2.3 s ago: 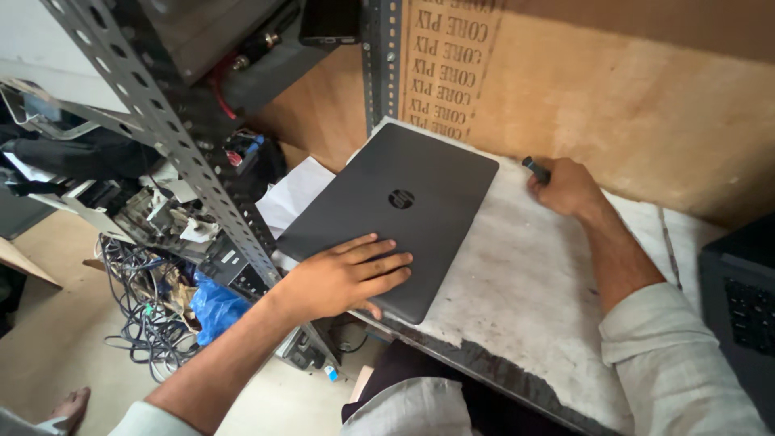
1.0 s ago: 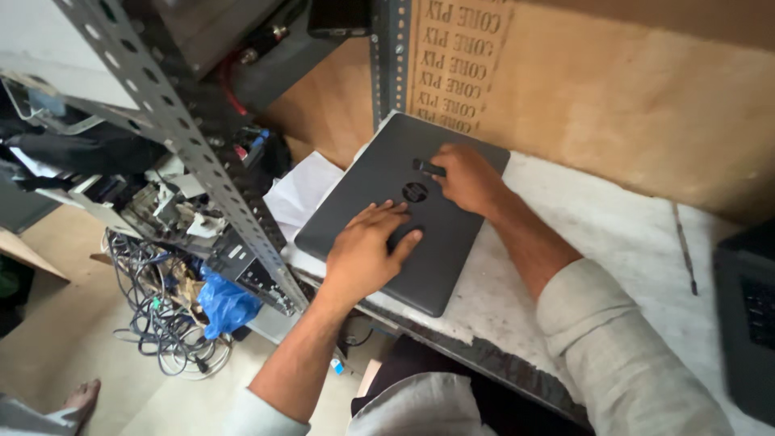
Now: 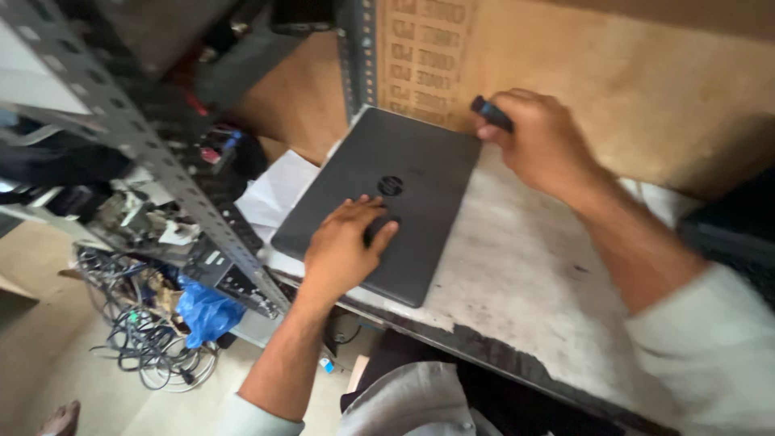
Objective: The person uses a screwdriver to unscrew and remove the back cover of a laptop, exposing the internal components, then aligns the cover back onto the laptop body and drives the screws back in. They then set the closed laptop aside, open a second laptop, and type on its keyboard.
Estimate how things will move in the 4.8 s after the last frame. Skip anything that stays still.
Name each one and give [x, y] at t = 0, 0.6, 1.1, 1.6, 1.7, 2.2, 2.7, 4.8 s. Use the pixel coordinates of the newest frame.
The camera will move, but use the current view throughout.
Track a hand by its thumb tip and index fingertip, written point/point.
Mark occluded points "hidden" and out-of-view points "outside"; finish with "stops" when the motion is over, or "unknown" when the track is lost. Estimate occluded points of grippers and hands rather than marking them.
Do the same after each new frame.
black and green screwdriver: [496, 117] outside outside outside outside outside outside hidden
thin metal pry tool: [654, 230] [654, 230] [654, 230] [656, 205] [656, 199] [658, 174] [723, 171] [610, 163]
open dark grey laptop: [736, 242] [736, 242] [736, 242] [736, 242] [736, 242] outside outside [734, 257]
left hand: [392, 226]/[382, 212] [542, 228]/[537, 225] [643, 239]/[636, 236] [616, 220]/[612, 223] [582, 198]/[576, 200] [651, 205]/[628, 192] [710, 200]/[686, 192] [604, 194]/[599, 173]
right hand: [483, 132]/[485, 116] outside outside outside outside outside outside unknown

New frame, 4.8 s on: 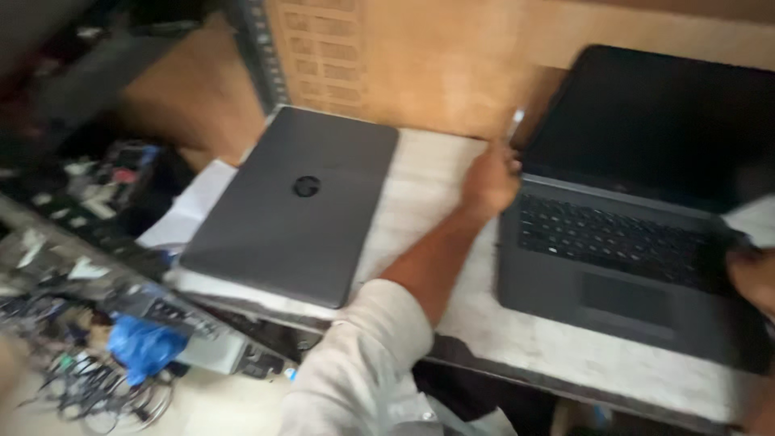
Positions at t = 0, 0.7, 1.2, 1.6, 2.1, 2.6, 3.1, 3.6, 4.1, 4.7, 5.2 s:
black and green screwdriver: hidden [674, 257] [753, 275] [738, 256] [716, 230] [720, 247] stops
thin metal pry tool: [511, 133] [438, 135] [379, 137] [319, 198] [320, 197] [297, 235] stops
open dark grey laptop: [630, 208] [531, 204] [539, 201] stops
left hand: [515, 164]/[509, 145] [422, 158]/[422, 141] [368, 160]/[364, 152] [316, 220]/[305, 218] [334, 221]/[314, 209] [453, 320]/[408, 239] stops

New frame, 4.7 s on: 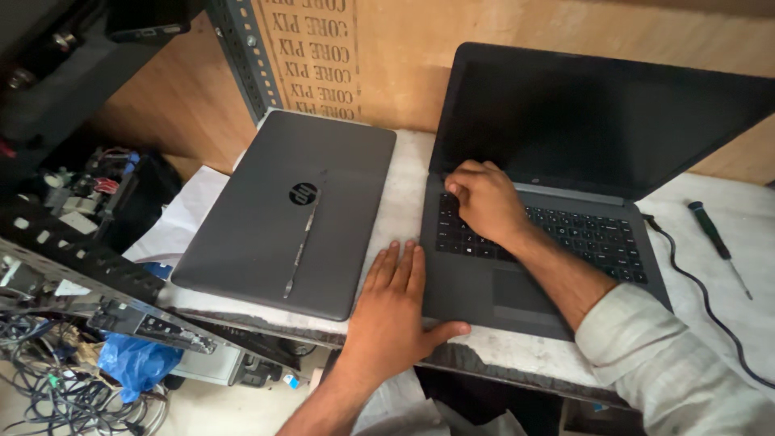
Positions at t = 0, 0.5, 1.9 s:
right hand: [454, 186]/[450, 187] [452, 186]/[447, 188] [501, 232]/[489, 210]

